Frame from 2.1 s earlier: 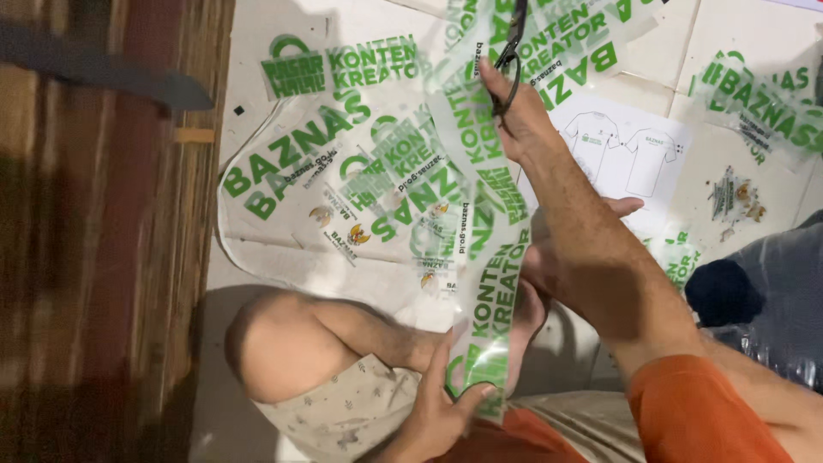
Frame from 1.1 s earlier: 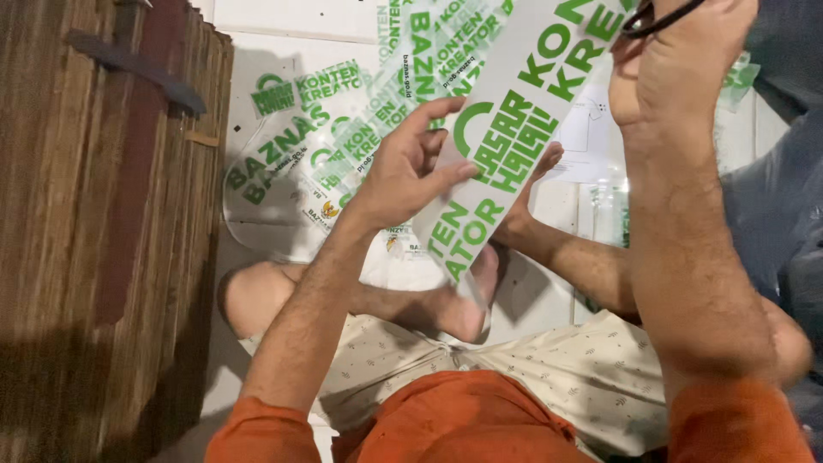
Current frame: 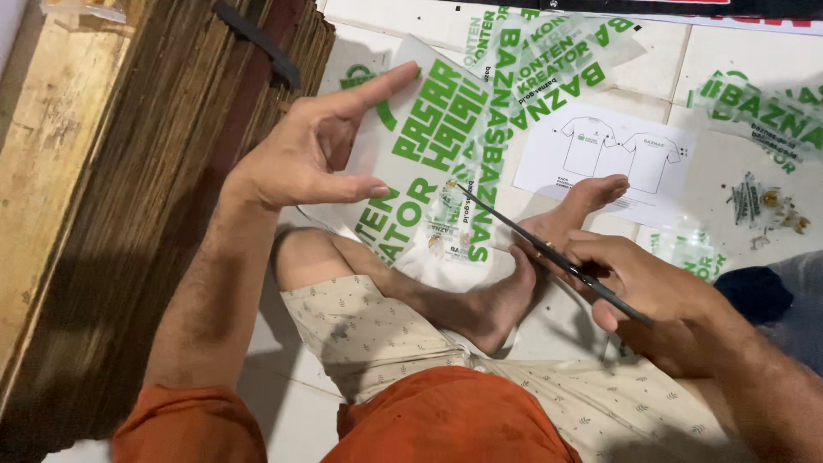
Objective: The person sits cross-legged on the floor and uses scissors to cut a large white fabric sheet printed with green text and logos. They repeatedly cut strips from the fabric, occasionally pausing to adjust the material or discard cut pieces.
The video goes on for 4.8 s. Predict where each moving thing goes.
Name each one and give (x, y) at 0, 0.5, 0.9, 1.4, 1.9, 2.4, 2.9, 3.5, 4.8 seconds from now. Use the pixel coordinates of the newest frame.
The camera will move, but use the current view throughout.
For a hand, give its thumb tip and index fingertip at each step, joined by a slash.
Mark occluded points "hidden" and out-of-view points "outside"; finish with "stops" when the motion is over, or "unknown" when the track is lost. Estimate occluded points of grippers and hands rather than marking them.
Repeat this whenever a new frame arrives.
black scissors: (566, 266) (530, 250) (535, 256) (503, 261) (481, 237) (420, 219) (438, 243) stops
Pasar Halal Konten Kreator printed strip: (435, 129) (457, 146) (467, 163) (483, 187) (453, 162) (376, 152) (530, 139) (446, 186) hidden
Konten Kreator printed piece: hidden hidden hidden hidden (405, 227) (360, 213) (407, 217) (438, 197) hidden
left hand: (386, 191)/(406, 72) (407, 214)/(441, 103) (408, 225)/(450, 115) (424, 239)/(474, 140) (400, 210)/(434, 120) (360, 212)/(359, 123) (403, 192)/(383, 119) (409, 177)/(441, 173) (489, 215)/(481, 169)
right hand: (584, 301)/(589, 287) (545, 282)/(559, 280) (563, 308)/(584, 281) (551, 319)/(555, 299) (500, 290)/(517, 287) (437, 245)/(460, 246) (522, 144)/(527, 117) (457, 221)/(460, 223) unknown

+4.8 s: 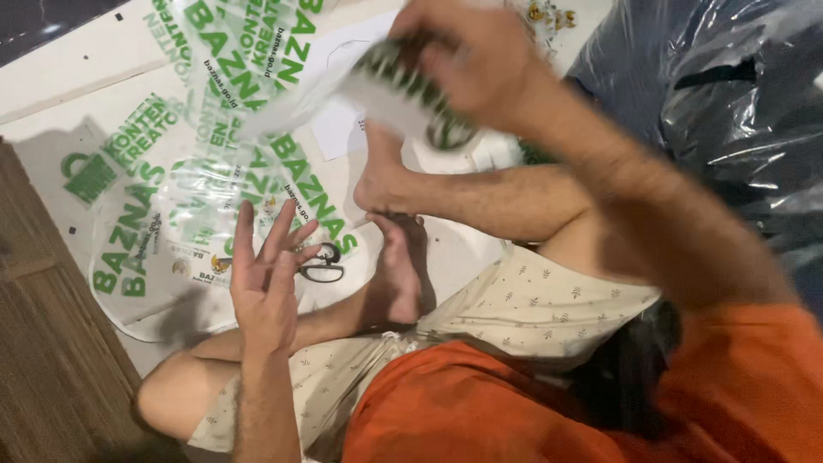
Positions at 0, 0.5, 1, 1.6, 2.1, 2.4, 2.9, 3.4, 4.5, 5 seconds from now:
black scissors: (309, 262) (309, 262) (309, 262) (280, 265) (307, 182) (368, 149) (309, 136) (310, 117) (308, 219) (261, 235)
Pasar Halal Konten Kreator printed strip: hidden (521, 129) (503, 150) stops
BAZNAS BAZNAS printed strip: (283, 148) (283, 148) (283, 148) (283, 148) (283, 148) (283, 148) (253, 127) (234, 185) (242, 186) (250, 192)
left hand: (282, 250)/(242, 206) (208, 264)/(189, 240) (175, 332)/(166, 323) (195, 322)/(185, 312) (261, 225)/(240, 212) (307, 195)/(282, 188) (277, 173)/(262, 182) (120, 181)/(128, 172) (243, 194)/(252, 203) (251, 198)/(258, 206)

